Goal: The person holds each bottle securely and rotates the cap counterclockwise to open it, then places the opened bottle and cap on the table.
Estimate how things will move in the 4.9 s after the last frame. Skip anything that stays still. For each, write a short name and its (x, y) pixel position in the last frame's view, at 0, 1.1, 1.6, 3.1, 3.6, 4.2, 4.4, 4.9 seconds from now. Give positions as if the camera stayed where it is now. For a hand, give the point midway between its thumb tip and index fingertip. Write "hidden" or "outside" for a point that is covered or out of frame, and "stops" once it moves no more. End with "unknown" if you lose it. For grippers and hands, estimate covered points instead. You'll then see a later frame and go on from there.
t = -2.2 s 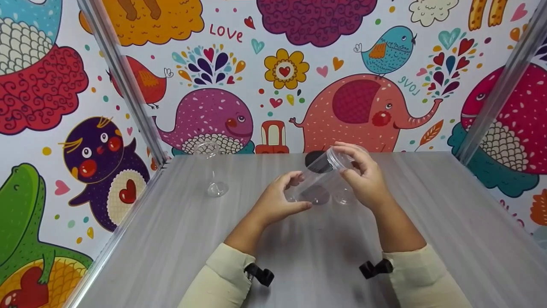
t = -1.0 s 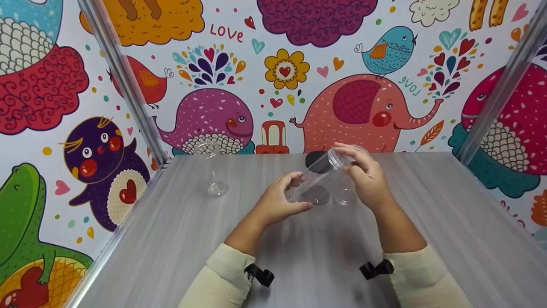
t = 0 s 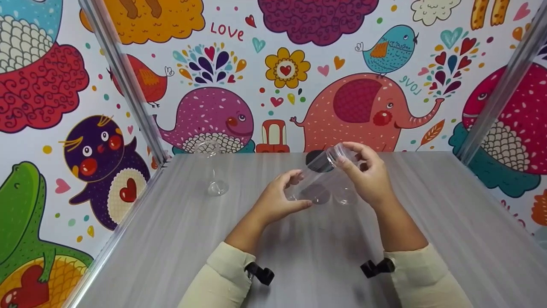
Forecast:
tall clear plastic bottle: (313, 177) (265, 157) (245, 164) stops
clear plastic screw cap: (344, 156) (393, 152) (395, 167) (384, 183) stops
left hand: (307, 191) (263, 173) (247, 180) (242, 183) (238, 183) (237, 170) (243, 167) (256, 167)
right hand: (341, 156) (402, 139) (403, 155) (391, 187) (392, 186) (393, 165) (391, 162) (389, 155)

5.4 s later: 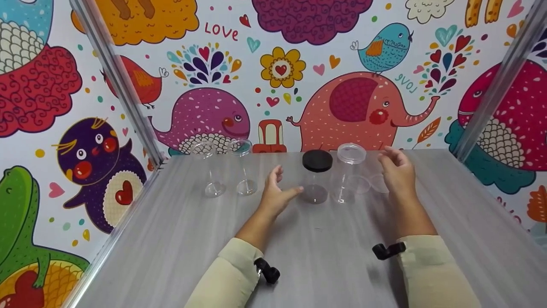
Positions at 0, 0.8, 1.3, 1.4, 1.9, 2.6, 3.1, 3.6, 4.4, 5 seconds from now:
wide clear plastic jar: (315, 182) (315, 182) (310, 178) (309, 177) (298, 175) (297, 174) (308, 177) (312, 177) stops
black screw lid: (317, 160) (318, 160) (314, 155) (315, 155) (307, 155) (309, 154) (324, 158) (330, 158) stops
left hand: (290, 180) (312, 186) (308, 185) (305, 184) (296, 183) (293, 181) (305, 184) (309, 185) stops
right hand: (383, 152) (383, 151) (381, 151) (380, 150) (370, 143) (338, 152) (330, 159) (328, 161) (332, 164) (330, 159)

